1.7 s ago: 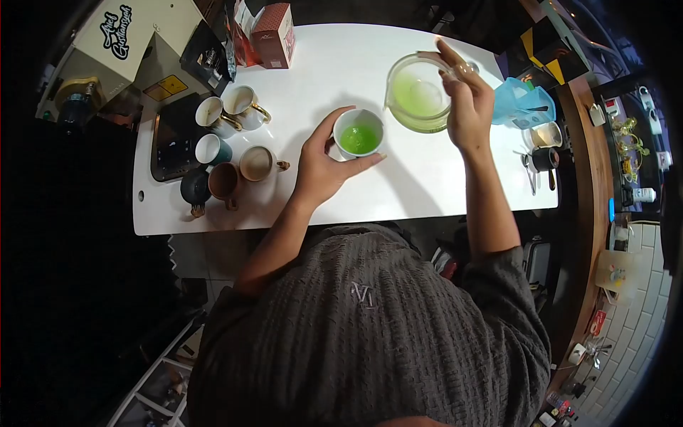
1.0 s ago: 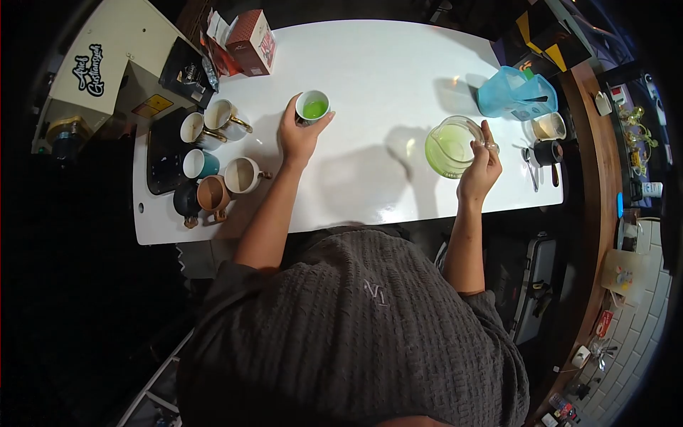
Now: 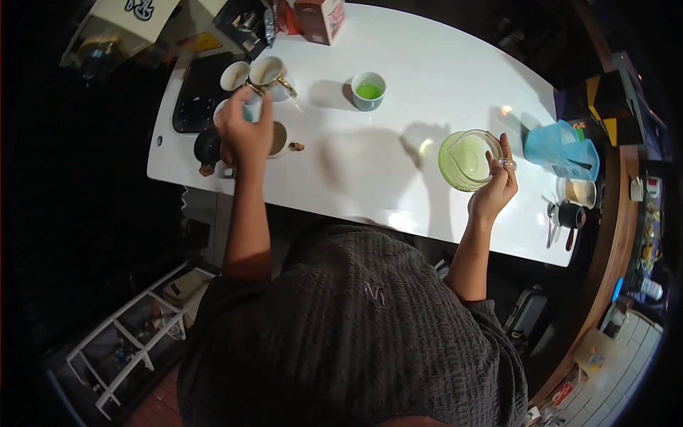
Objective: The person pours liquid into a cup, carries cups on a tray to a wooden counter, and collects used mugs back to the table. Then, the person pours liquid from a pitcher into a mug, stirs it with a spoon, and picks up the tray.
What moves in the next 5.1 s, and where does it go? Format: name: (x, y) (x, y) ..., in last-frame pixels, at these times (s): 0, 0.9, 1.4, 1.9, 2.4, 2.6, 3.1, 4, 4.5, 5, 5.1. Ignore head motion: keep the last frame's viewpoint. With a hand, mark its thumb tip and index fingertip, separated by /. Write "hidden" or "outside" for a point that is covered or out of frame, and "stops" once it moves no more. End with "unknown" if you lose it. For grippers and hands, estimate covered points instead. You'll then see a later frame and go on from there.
teal paper cup: (245, 111) (205, 116) (281, 132) (328, 135) (333, 137) (333, 137) (338, 139) (355, 146) (364, 151) (371, 149) (372, 150)
ribbed glass pitcher: (470, 160) (441, 149) (427, 95) (349, 85) (326, 89) (321, 92) (323, 95) (341, 104) (362, 109) (381, 107) (384, 107)
left hand: (270, 99)/(251, 88) (223, 116)/(191, 114) (299, 161)/(277, 101) (334, 174)/(322, 112) (339, 171)/(327, 111) (338, 174)/(326, 111) (345, 176)/(329, 110) (358, 185)/(345, 114) (369, 191)/(356, 119) (376, 188)/(363, 117) (378, 187)/(366, 117)
right hand: (496, 163)/(492, 140) (471, 148)/(470, 120) (467, 86)/(465, 47) (371, 68)/(360, 3) (331, 96)/(332, 12) (324, 95)/(319, 5) (327, 100)/(315, 8) (349, 104)/(331, 4) (381, 105)/(354, 18) (399, 107)/(372, 15) (400, 107)/(374, 16)

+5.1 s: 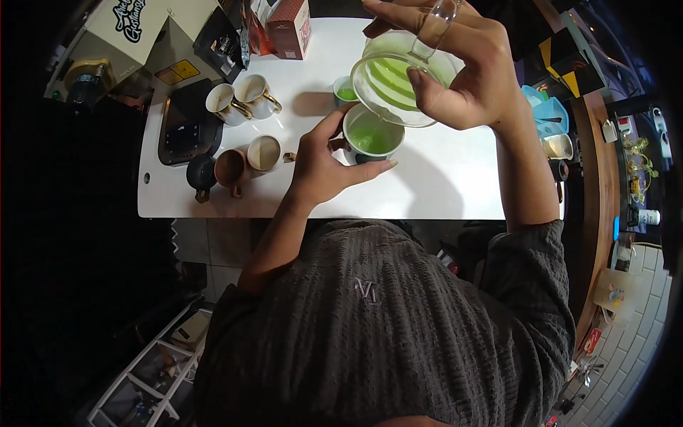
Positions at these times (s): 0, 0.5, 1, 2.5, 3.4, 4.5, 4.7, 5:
teal paper cup: (374, 135) (374, 132) (365, 128) hidden hidden (272, 146) (265, 153) (265, 153)
ribbed glass pitcher: (401, 76) (402, 72) (398, 71) (406, 86) (414, 79) (364, 60) (356, 62) (354, 64)
right hand: (414, 73)/(384, 10) (409, 72)/(381, 6) (407, 73)/(375, 4) (406, 93)/(386, 13) (418, 87)/(392, 17) (359, 60)/(354, 30) (354, 66)/(342, 38) (352, 69)/(338, 42)

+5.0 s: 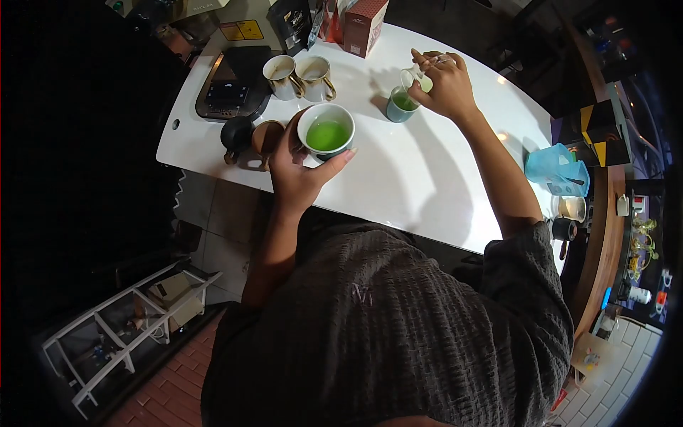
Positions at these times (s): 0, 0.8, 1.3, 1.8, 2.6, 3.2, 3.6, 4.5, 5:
teal paper cup: (327, 131) (354, 126) (422, 139) (446, 146) (446, 153) (448, 160) (454, 157) (444, 127) (444, 121)
ribbed glass pitcher: (422, 78) (459, 73) (478, 95) (494, 111) (492, 111) (503, 122) (521, 138) (510, 202) (507, 201)
left hand: (350, 154)/(324, 113) (373, 149)/(353, 107) (432, 165)/(421, 117) (453, 174)/(443, 122) (455, 182)/(446, 130) (459, 187)/(451, 139) (465, 184)/(459, 140) (462, 144)/(451, 119) (463, 136)/(451, 114)
right hand: (419, 82)/(413, 53) (467, 62)/(466, 44) (502, 102)/(501, 45) (503, 133)/(498, 73) (509, 153)/(486, 107) (519, 165)/(506, 130) (544, 156)/(560, 126) (540, 204)/(536, 196) (535, 203)/(533, 196)

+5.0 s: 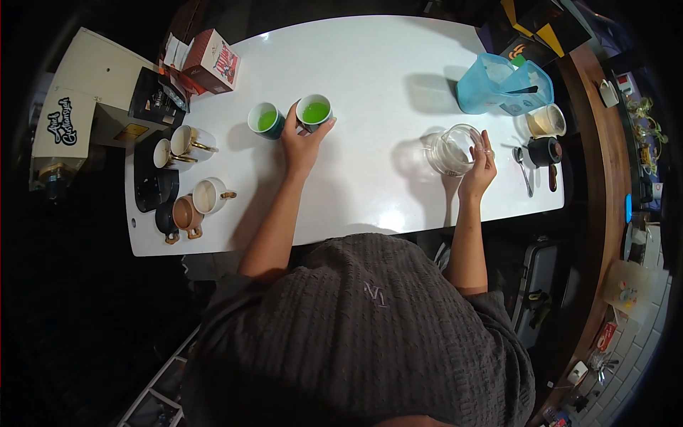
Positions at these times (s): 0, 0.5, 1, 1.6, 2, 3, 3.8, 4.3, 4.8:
ribbed glass pitcher: (455, 151) (453, 149) (453, 148) (456, 147) (463, 138) stops
left hand: (333, 120)/(312, 103) (332, 125)/(303, 104) (314, 151)/(299, 138) (291, 154)/(286, 146) (284, 159)/(281, 151) (209, 326)/(210, 319) outside outside outside
right hand: (478, 145)/(474, 135) (474, 146)/(472, 133) (478, 148)/(475, 136) (451, 159)/(477, 160) (465, 153)/(476, 159) (271, 206)/(265, 197) (310, 421)/(306, 418) (310, 416)/(293, 406) (296, 414)/(293, 405)

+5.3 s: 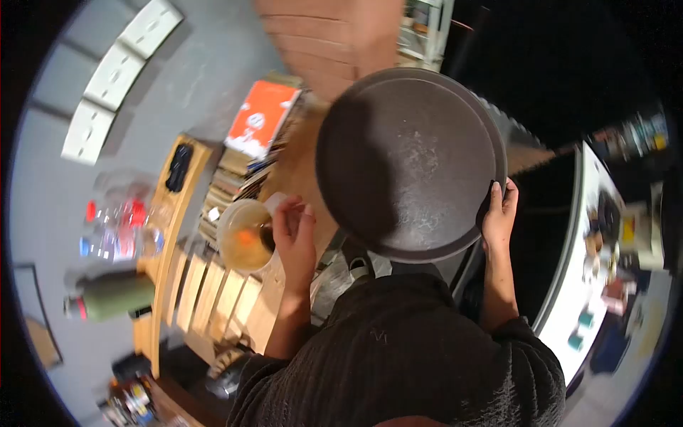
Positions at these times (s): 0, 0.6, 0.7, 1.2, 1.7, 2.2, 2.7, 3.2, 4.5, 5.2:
teal paper cup: (576, 341) (576, 341) (576, 341) (576, 341) (576, 341) (576, 341) (576, 341) (576, 341) (557, 339) (548, 331)
round dark brown tray: (411, 164) (523, 278) (536, 294) (542, 314) (549, 312) (547, 311) (545, 310) (546, 311) (549, 320) (553, 321)
left hand: (310, 210)/(304, 199) (522, 243)/(514, 229) (547, 257)/(541, 246) (567, 283)/(562, 271) (569, 281)/(564, 269) (562, 276)/(558, 270) (554, 278)/(552, 269) (557, 279)/(553, 268) (561, 291)/(560, 281) (568, 293)/(566, 281)
right hand: (497, 184)/(498, 177) (546, 334)/(550, 329) (548, 348)/(552, 344) (548, 358)/(548, 358) (553, 352)/(549, 363) (591, 319)/(599, 325) (593, 311)/(602, 314) (581, 309)/(593, 312) (567, 339)/(578, 345) (559, 357)/(560, 364)

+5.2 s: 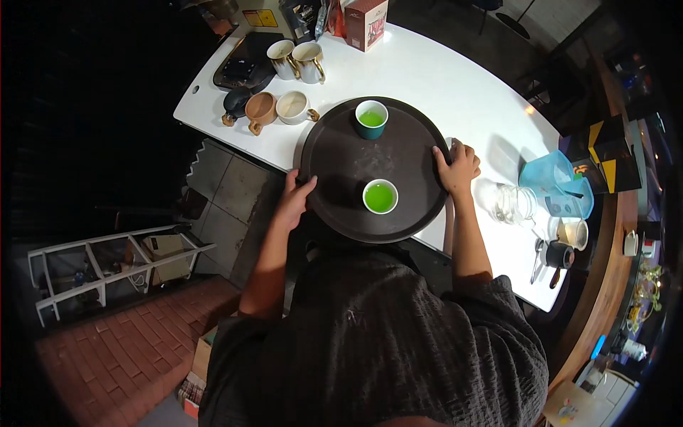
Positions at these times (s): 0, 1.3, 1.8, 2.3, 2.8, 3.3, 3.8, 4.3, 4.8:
teal paper cup: (371, 120) (186, 146) (106, 199) (89, 148) (115, 75) (147, 28) outside outside outside
teal paper cup: (380, 196) (238, 264) (140, 259) (107, 188) (112, 119) (130, 73) (155, 35) (191, 1) outside
round dark brown tray: (375, 170) (210, 212) (123, 232) (100, 165) (115, 98) (138, 54) (167, 20) outside outside
left hand: (314, 179)/(305, 171) (171, 244)/(159, 233) (111, 262)/(108, 260) (88, 195)/(87, 199) (100, 114)/(100, 114) (130, 50)/(134, 46) (168, 8)/(176, 4) outside outside
right hand: (439, 151)/(454, 141) (291, 133)/(293, 113) (139, 169)/(142, 158) (115, 116)/(117, 112) (136, 65)/(141, 60) (151, 46)/(161, 40) (169, 28)/(179, 26) (188, 5)/(196, 5) outside

